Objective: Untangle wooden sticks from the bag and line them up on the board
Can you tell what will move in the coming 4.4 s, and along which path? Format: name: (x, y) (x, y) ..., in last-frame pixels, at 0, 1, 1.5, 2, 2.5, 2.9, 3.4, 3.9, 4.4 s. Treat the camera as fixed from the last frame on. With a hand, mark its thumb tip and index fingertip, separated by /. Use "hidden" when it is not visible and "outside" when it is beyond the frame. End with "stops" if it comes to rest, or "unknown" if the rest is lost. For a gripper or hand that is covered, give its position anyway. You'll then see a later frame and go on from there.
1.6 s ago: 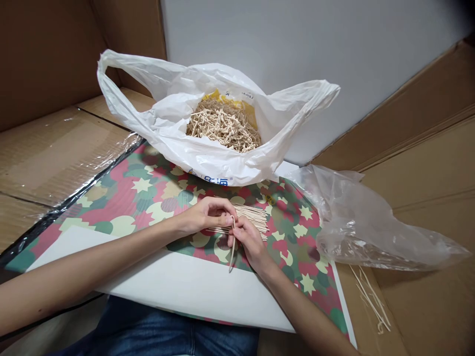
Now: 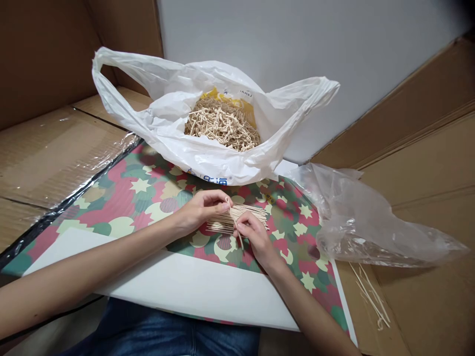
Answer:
thin beige bendable stick: (235, 223) (236, 228) (234, 235) (237, 231) (229, 235) (231, 233) (234, 230) (236, 228) (238, 233)
left hand: (231, 207)/(230, 208) (234, 224)/(230, 226) (237, 234)/(235, 235) (240, 227)/(233, 230) (228, 237)/(222, 241) (232, 236)/(226, 241) (237, 230)/(234, 227) (237, 227)/(233, 233) (237, 231)/(234, 238)
right hand: (237, 225)/(237, 230) (243, 221)/(244, 228) (239, 222)/(240, 230) (243, 229)/(244, 235) (233, 237)/(233, 243) (233, 234)/(236, 237) (237, 232)/(239, 238) (239, 227)/(240, 230) (240, 228)/(242, 236)

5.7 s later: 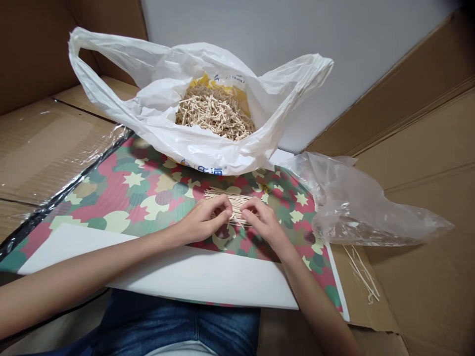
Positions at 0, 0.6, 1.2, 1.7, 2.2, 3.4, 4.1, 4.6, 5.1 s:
left hand: (232, 212)/(229, 218) (232, 213)/(230, 218) (232, 207)/(228, 212) (234, 211)/(229, 217) (238, 219)/(233, 225) (232, 218)/(229, 220) (234, 214)/(229, 217) (234, 212)/(232, 215) (240, 226)/(236, 220)
right hand: (245, 210)/(243, 213) (235, 217)/(237, 221) (244, 216)/(246, 222) (241, 212)/(240, 211) (238, 216)/(238, 217) (232, 226)/(236, 225) (236, 216)/(236, 233) (238, 223)/(240, 231) (237, 223)/(241, 231)

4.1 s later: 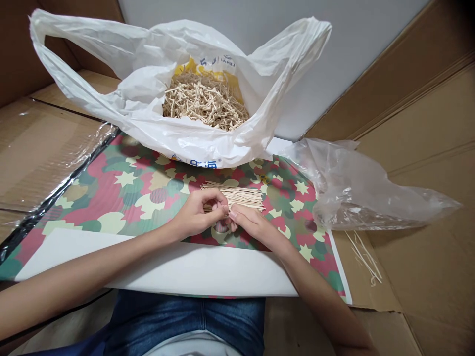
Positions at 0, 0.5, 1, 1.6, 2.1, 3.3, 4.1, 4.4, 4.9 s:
thin beige bendable stick: (229, 213) (231, 214) (228, 212) (233, 215) (234, 224) (231, 222) (234, 216) hidden hidden
left hand: (230, 208)/(226, 211) (230, 206)/(228, 209) (237, 220)/(233, 214) (233, 215)/(231, 211) (233, 218)/(228, 227) (226, 216)/(211, 231) (227, 210)/(226, 213) unknown
right hand: (233, 210)/(234, 227) (235, 216)/(239, 225) (235, 217)/(239, 224) (237, 216)/(240, 223) (236, 226)/(237, 237) (242, 223)/(252, 237) (247, 215)/(240, 226) (263, 187)/(253, 193) (257, 192)/(251, 193)

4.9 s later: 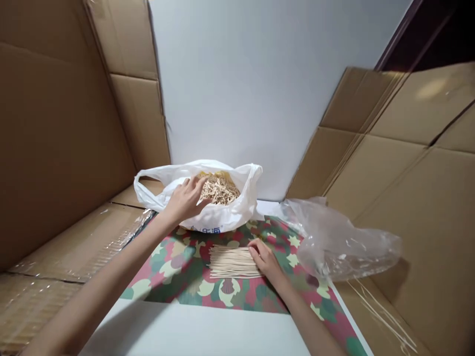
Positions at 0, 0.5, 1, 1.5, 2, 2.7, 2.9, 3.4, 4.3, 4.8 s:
left hand: (209, 201)/(209, 184) (217, 235)/(218, 239) (221, 254)/(221, 255) (217, 249)/(218, 249) (221, 254)/(221, 253) (226, 255)/(227, 260) (227, 263)/(229, 269) (228, 259)/(235, 260) (230, 253)/(229, 259) (230, 251)/(232, 255)
right hand: (253, 248)/(249, 250) (244, 253)/(245, 256) (239, 264)/(241, 267) (241, 262)/(243, 266) (240, 262)/(243, 267) (241, 258)/(241, 263) (241, 260)/(241, 266) (238, 263)/(238, 269) (232, 265)/(231, 271) (232, 262)/(234, 269)

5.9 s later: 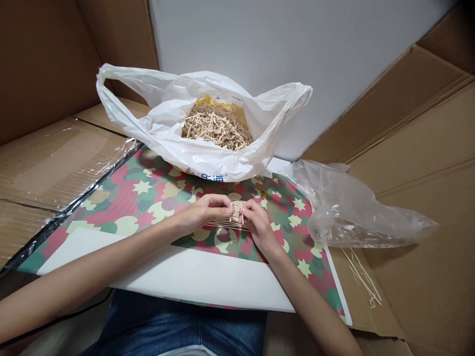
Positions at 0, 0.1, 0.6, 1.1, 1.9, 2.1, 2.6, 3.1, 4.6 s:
thin beige bendable stick: (237, 212) (238, 212) (239, 223) (233, 231) (230, 223) (228, 224) (228, 225) (230, 222) (237, 220)
left hand: (233, 212)/(232, 213) (235, 217)/(233, 219) (237, 228)/(236, 228) (234, 231)/(234, 231) (233, 226)/(226, 228) (228, 228)/(222, 231) (229, 225)/(224, 231) (233, 222)/(228, 219) (233, 222)/(231, 220)
right hand: (242, 209)/(243, 216) (242, 209)/(243, 217) (239, 215)/(240, 223) (234, 227)/(235, 230) (235, 224)/(235, 230) (232, 227)/(231, 232) (232, 225)/(233, 226) (233, 223)/(237, 228) (240, 221)/(243, 228)

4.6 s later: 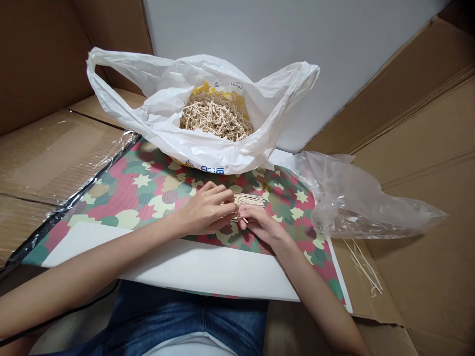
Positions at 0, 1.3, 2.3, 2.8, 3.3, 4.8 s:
left hand: (234, 214)/(231, 213) (227, 207)/(228, 212) (243, 221)/(236, 216) (232, 207)/(230, 212) (238, 214)/(234, 218) (241, 215)/(233, 224)

